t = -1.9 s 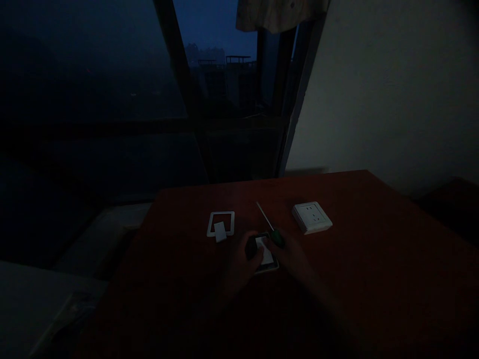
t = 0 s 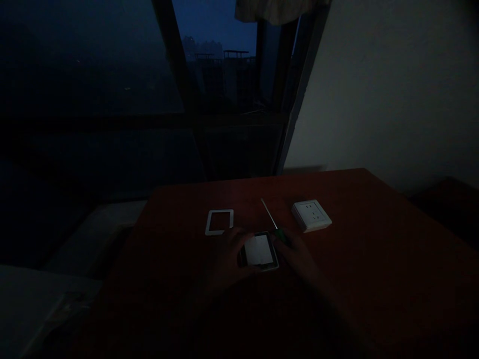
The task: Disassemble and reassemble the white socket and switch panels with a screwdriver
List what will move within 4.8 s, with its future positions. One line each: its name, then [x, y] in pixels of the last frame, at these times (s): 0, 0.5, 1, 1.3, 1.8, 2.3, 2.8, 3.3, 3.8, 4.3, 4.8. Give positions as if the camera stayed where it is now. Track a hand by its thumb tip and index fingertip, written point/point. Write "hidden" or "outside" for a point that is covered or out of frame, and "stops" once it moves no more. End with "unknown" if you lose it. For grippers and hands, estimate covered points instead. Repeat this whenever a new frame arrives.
green-handled screwdriver: [278, 230] [272, 230] [264, 233] [263, 231] [260, 232] [271, 227] [279, 225] [278, 224] [280, 232] [276, 238] [275, 240]
white square switch frame: [219, 221] [219, 221] [219, 221] [219, 221] [219, 221] [219, 221] [220, 221] [254, 241] [259, 251] stops
left hand: [258, 272]/[257, 235] [249, 254]/[250, 233] [253, 255]/[251, 236] [253, 252]/[251, 237] [252, 248]/[250, 237] [243, 237]/[247, 234] [223, 232]/[217, 210] [253, 254]/[243, 223] [262, 271]/[249, 229] [253, 277]/[246, 231] [253, 276]/[247, 234]
right hand: [272, 236]/[270, 238] [262, 244]/[269, 233] [258, 250]/[266, 234] [255, 245]/[265, 233] [257, 240]/[264, 234] [266, 236]/[267, 237] [275, 227]/[275, 239] [276, 226]/[275, 239] [272, 242]/[272, 236] [272, 249]/[269, 233] [273, 262]/[270, 233]

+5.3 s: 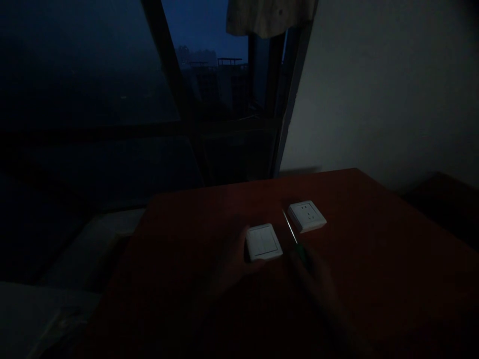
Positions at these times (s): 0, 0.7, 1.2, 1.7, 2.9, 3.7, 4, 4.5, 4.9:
green-handled screwdriver: [297, 244] [301, 252] [314, 244] [306, 237] stops
square switch base: [263, 244] [285, 220] stops
white square switch frame: [263, 242] [285, 218] stops
white switch rocker: [257, 243] [279, 219] stops
white switch rocker: [269, 240] [290, 218] stops
left hand: [262, 263]/[251, 227] [284, 236]/[275, 211] [250, 244]/[251, 234] [253, 257]/[257, 252] [252, 253]/[255, 242] [246, 237]/[250, 226] [247, 241]/[254, 232] stops
right hand: [293, 255]/[293, 246] [299, 265]/[296, 254] [322, 249]/[310, 239] [317, 242]/[306, 234] [275, 252]/[263, 242] [245, 235]/[238, 240] [242, 235]/[238, 247] stops

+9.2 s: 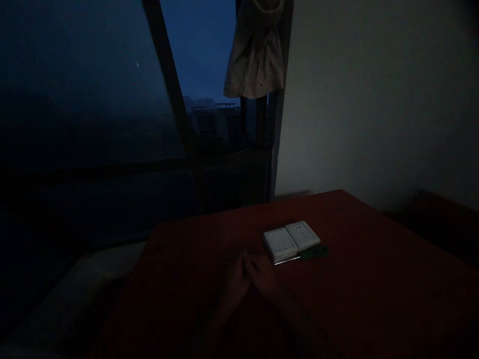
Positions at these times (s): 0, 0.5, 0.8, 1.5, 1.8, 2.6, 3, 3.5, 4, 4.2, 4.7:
left hand: [248, 267]/[252, 254] [248, 267]/[252, 253] [248, 267]/[252, 253] [244, 289]/[245, 272] [246, 287]/[247, 270] [246, 283]/[248, 266] [245, 281]/[250, 266] [247, 280]/[252, 265] [253, 283]/[258, 269] [254, 284]/[258, 268] [272, 273]/[260, 243]
right hand: [244, 255]/[242, 271] [245, 255]/[242, 271] [244, 254]/[242, 271] [242, 272]/[240, 290] [243, 270]/[241, 288] [241, 264]/[241, 284] [243, 261]/[242, 280] [242, 260]/[241, 280] [271, 262]/[264, 265] [309, 245]/[307, 235] [314, 241]/[318, 229]

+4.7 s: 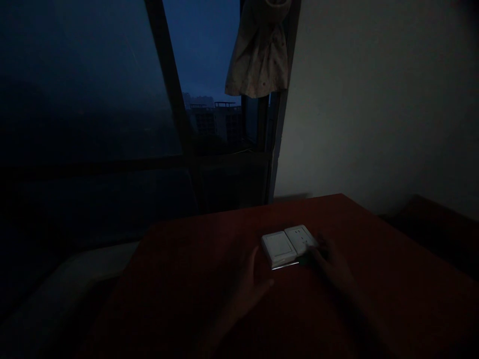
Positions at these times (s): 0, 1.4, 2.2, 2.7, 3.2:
green-handled screwdriver: [300, 262] [276, 312] [282, 323] [271, 313] [277, 315]
square switch base: [278, 249] [237, 272] [239, 276] [252, 287] [242, 286]
white square switch frame: [278, 246] [236, 269] [237, 273] [254, 285] [225, 262]
white switch rocker: [273, 247] [231, 273] [232, 278] [247, 291] [237, 287]
white switch rocker: [284, 244] [241, 267] [242, 271] [255, 280] [247, 279]
white socket panel: [302, 240] [262, 257] stops
left hand: [269, 280]/[258, 248] [240, 296]/[235, 251] [243, 292]/[238, 254] [259, 306]/[255, 263] [231, 275]/[226, 242]
right hand: [313, 246]/[317, 234] [293, 324]/[279, 309] [296, 348]/[285, 326] [280, 327]/[270, 316] [289, 330]/[282, 318]

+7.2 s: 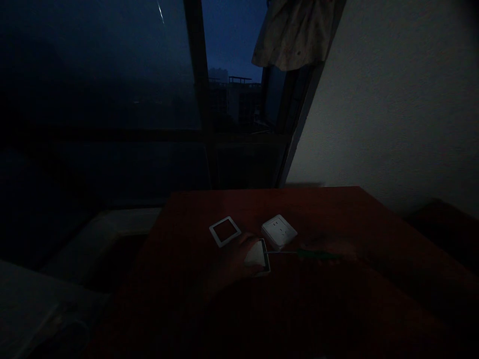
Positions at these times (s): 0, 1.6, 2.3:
green-handled screwdriver: [299, 253] [290, 253] [290, 260]
white switch rocker: [259, 253] [223, 232] [223, 232]
left hand: [260, 272]/[265, 242] [251, 275]/[258, 246] [254, 276]/[260, 249]
right hand: [299, 244]/[301, 261] [295, 258]/[291, 261] [296, 256]/[293, 263]

